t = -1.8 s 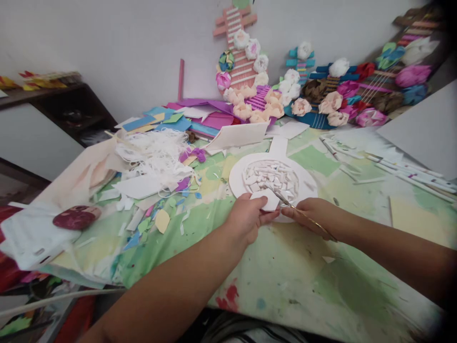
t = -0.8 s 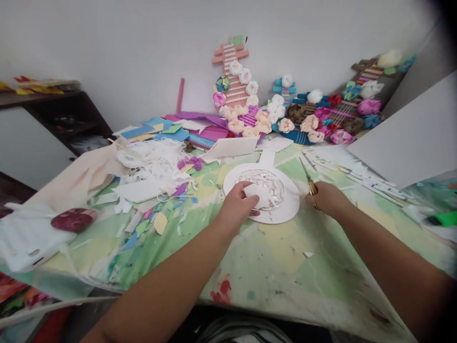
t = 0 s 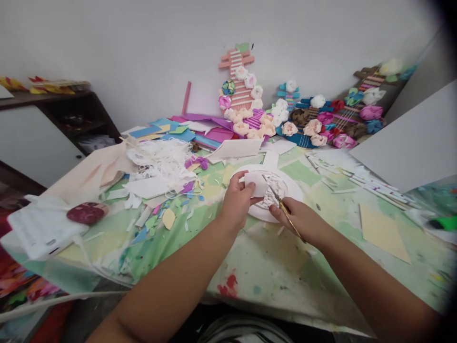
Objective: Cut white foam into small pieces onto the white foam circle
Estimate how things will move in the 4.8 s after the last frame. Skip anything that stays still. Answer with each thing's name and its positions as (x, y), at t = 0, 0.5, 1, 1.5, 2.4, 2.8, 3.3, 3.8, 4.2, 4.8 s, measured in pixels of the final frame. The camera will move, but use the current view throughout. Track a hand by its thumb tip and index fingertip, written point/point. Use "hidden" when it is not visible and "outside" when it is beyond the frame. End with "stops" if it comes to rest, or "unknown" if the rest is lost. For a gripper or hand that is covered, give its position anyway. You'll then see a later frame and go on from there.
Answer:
gold-handled scissors: (281, 203) (280, 207) (279, 209) (277, 206) (277, 226) (275, 238) (289, 211) (284, 188) (282, 205) (281, 209)
small white foam sheet: (256, 184) (259, 192) (259, 196) (259, 198) (237, 183) (242, 186) (246, 187) (257, 193) (264, 196) (265, 201)
left hand: (256, 183)/(249, 173) (262, 191)/(251, 185) (261, 196)/(249, 191) (261, 197)/(250, 191) (236, 179)/(227, 176) (240, 182)/(232, 179) (245, 185)/(237, 180) (258, 189)/(252, 180) (265, 191)/(261, 188) (267, 195)/(263, 193)
right hand: (270, 208)/(281, 216) (270, 211)/(283, 227) (270, 209)/(283, 233) (267, 204)/(282, 225) (285, 236)/(287, 237) (280, 246)/(276, 243) (279, 216)/(282, 216) (274, 197)/(284, 199) (274, 211)/(281, 219) (275, 212)/(289, 227)

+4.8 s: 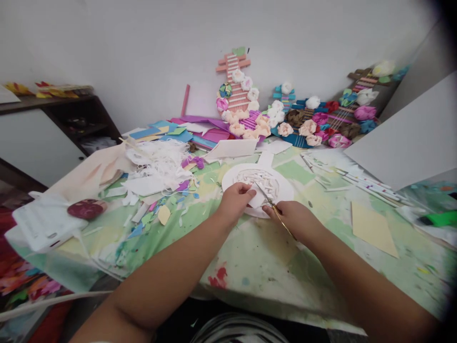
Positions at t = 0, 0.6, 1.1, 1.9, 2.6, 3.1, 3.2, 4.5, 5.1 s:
gold-handled scissors: (272, 205) (271, 204) (271, 203) (268, 202) (269, 202) (271, 202) (272, 201) (275, 200) (296, 165)
small white foam sheet: (256, 197) (256, 199) (255, 199) (254, 200) (254, 200) (255, 200) (255, 200) (260, 199) (247, 192)
left hand: (258, 191)/(254, 190) (258, 193)/(253, 192) (256, 193)/(252, 193) (255, 194)/(251, 195) (255, 195)/(251, 195) (256, 195)/(251, 195) (255, 194)/(251, 194) (260, 193)/(252, 193) (247, 190)/(245, 181)
right hand: (266, 208)/(279, 223) (263, 207)/(278, 221) (260, 208)/(274, 216) (260, 208)/(275, 216) (262, 208)/(276, 216) (265, 205)/(281, 219) (267, 204)/(282, 219) (268, 206)/(283, 219) (284, 174)/(290, 179)

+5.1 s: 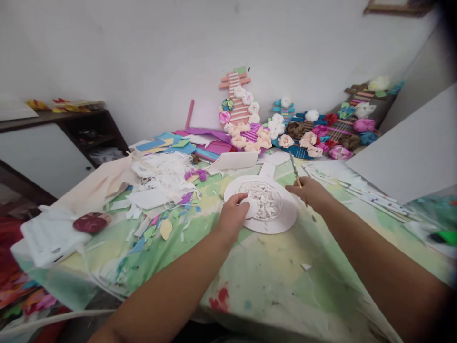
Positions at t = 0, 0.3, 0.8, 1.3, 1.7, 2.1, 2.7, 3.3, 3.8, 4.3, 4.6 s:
gold-handled scissors: (298, 178) (273, 165) (267, 174) (287, 176) (274, 194) (300, 187) (306, 203) (312, 221) (293, 195) (291, 222) (291, 223)
small white foam sheet: (249, 206) (239, 198) (245, 200) (245, 205) (251, 205) (284, 199) (291, 222) (299, 247) (275, 205) (265, 204) (272, 211)
white foam circle with handle: (262, 202) (262, 202) (262, 202) (262, 202) (262, 202) (262, 203) (261, 202) (254, 221) (259, 226) stops
left hand: (249, 204)/(247, 195) (237, 195)/(237, 188) (244, 197)/(240, 192) (245, 199)/(246, 194) (254, 207)/(249, 196) (240, 196)/(237, 190) (231, 190)/(226, 186) (234, 184)/(233, 181) (279, 206)/(273, 201) (265, 204)/(258, 203) (274, 211)/(268, 208)
right hand: (286, 187)/(292, 192) (268, 173)/(273, 172) (265, 185)/(271, 185) (278, 185)/(284, 189) (266, 199)/(271, 204) (283, 195)/(286, 196) unknown

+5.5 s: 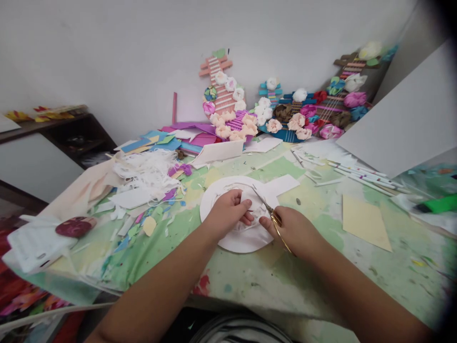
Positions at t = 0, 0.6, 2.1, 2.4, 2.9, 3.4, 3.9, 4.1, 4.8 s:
gold-handled scissors: (271, 211) (270, 211) (270, 214) (271, 215) (271, 212) (268, 202) (269, 209) stops
small white foam sheet: (252, 200) (254, 204) (253, 207) (255, 208) (253, 207) (240, 198) (246, 200) (248, 202) (253, 206)
left hand: (252, 201)/(251, 203) (254, 205)/(253, 209) (256, 211)/(249, 196) (256, 214)/(254, 204) (253, 210)/(251, 203) (243, 199)/(243, 198) (245, 195)/(247, 198) (249, 199)/(250, 204) (252, 202)/(253, 208)
right hand: (261, 218)/(277, 228) (261, 219)/(275, 227) (263, 220)/(278, 234) (264, 218)/(280, 233) (265, 214)/(285, 232) (270, 193)/(287, 217) (262, 218)/(278, 223) (259, 219)/(274, 224) (256, 224)/(274, 227)

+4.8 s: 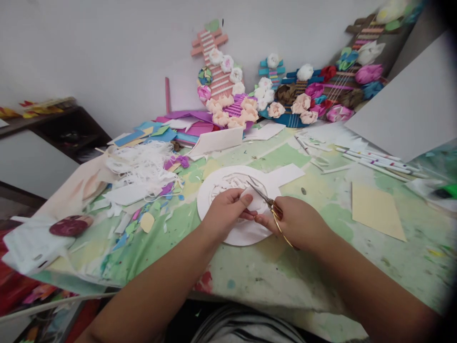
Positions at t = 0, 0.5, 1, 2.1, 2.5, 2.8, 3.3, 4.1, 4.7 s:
gold-handled scissors: (270, 202) (269, 204) (268, 204) (280, 193) (281, 199) (272, 203) (272, 206) stops
small white foam sheet: (255, 200) (254, 203) (252, 204) (249, 207) (246, 198) stops
left hand: (254, 196)/(255, 202) (253, 197)/(252, 201) (251, 198)/(251, 204) (255, 205)/(255, 199) (244, 193)/(239, 193) (241, 191)/(236, 189) (249, 196)/(246, 192) (248, 196)/(242, 197) (253, 201)/(247, 200)
right hand: (258, 219)/(278, 221) (258, 218)/(278, 222) (259, 217)/(281, 223) (262, 211)/(269, 210) (269, 205)/(277, 211) (265, 216)/(274, 219) (266, 222)/(278, 222) (264, 220)/(277, 228) (262, 221)/(278, 227)

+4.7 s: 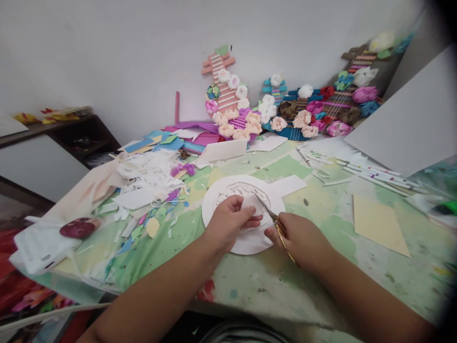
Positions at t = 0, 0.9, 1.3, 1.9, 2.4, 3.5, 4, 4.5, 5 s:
gold-handled scissors: (273, 217) (273, 218) (273, 217) (272, 217) (273, 219) (259, 150) (262, 177) (271, 194) (273, 206)
small white foam sheet: (252, 205) (254, 210) (255, 211) (256, 213) (253, 211) (219, 188) (229, 182) (238, 183) (246, 191)
left hand: (258, 208)/(251, 208) (257, 213)/(258, 211) (256, 213)/(258, 212) (257, 216)/(258, 215) (254, 215)/(255, 215) (222, 189)/(224, 192) (230, 185)/(231, 188) (239, 184)/(240, 183) (249, 195)/(249, 195)
right hand: (266, 229)/(282, 236) (267, 231)/(286, 238) (267, 230)/(285, 236) (267, 230)/(284, 234) (267, 229)/(286, 237) (258, 158)/(261, 154) (262, 188)/(268, 189) (267, 208)/(281, 208) (267, 216)/(282, 222)

